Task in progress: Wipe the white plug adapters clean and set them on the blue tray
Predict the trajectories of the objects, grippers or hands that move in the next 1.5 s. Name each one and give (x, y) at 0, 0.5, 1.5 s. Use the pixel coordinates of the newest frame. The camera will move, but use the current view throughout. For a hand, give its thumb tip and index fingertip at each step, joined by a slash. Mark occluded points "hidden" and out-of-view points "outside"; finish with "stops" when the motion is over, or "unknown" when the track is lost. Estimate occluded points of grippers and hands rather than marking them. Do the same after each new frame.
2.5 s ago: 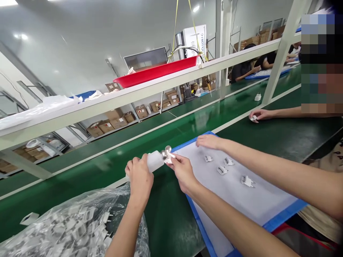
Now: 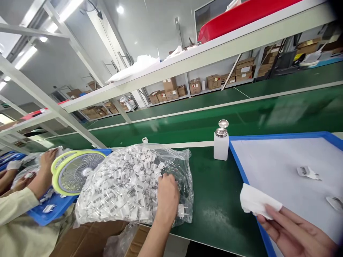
white wiping cloth: (258, 201) (265, 207) (224, 211)
white plug adapter: hidden (217, 204) (215, 214)
left hand: (170, 184)/(175, 184) (212, 207)/(224, 211) (211, 217)/(221, 219)
right hand: (268, 214)/(270, 206) (271, 210)/(268, 207) (225, 234)/(217, 223)

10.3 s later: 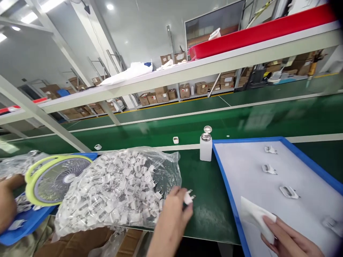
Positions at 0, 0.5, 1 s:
white wiping cloth: hidden (213, 207) (209, 218)
white plug adapter: (188, 198) (206, 211) (202, 211)
left hand: (187, 204)/(192, 198) (200, 214)/(211, 205) (195, 209)/(209, 206)

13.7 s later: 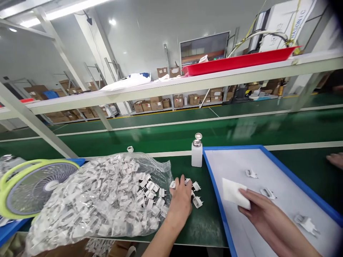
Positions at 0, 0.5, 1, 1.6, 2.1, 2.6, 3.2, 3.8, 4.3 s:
white dispenser bottle with metal cap: (197, 154) (197, 154) (199, 149) (193, 147) (193, 147) (191, 148) (191, 153) stops
white wiping cloth: (235, 193) (221, 162) (213, 149) (214, 154) (213, 155) (212, 156) (210, 152) (202, 165) (204, 176)
left hand: (184, 200)/(191, 183) (199, 173)/(192, 159) (202, 151)/(198, 147) (191, 152)/(199, 143) (191, 152)/(200, 144) (191, 154)/(199, 145) (197, 151)/(193, 148) (194, 159)/(186, 149) (194, 170)/(194, 162)
right hand: (241, 190)/(237, 188) (224, 158)/(221, 158) (213, 141)/(212, 142) (218, 144)/(214, 145) unknown

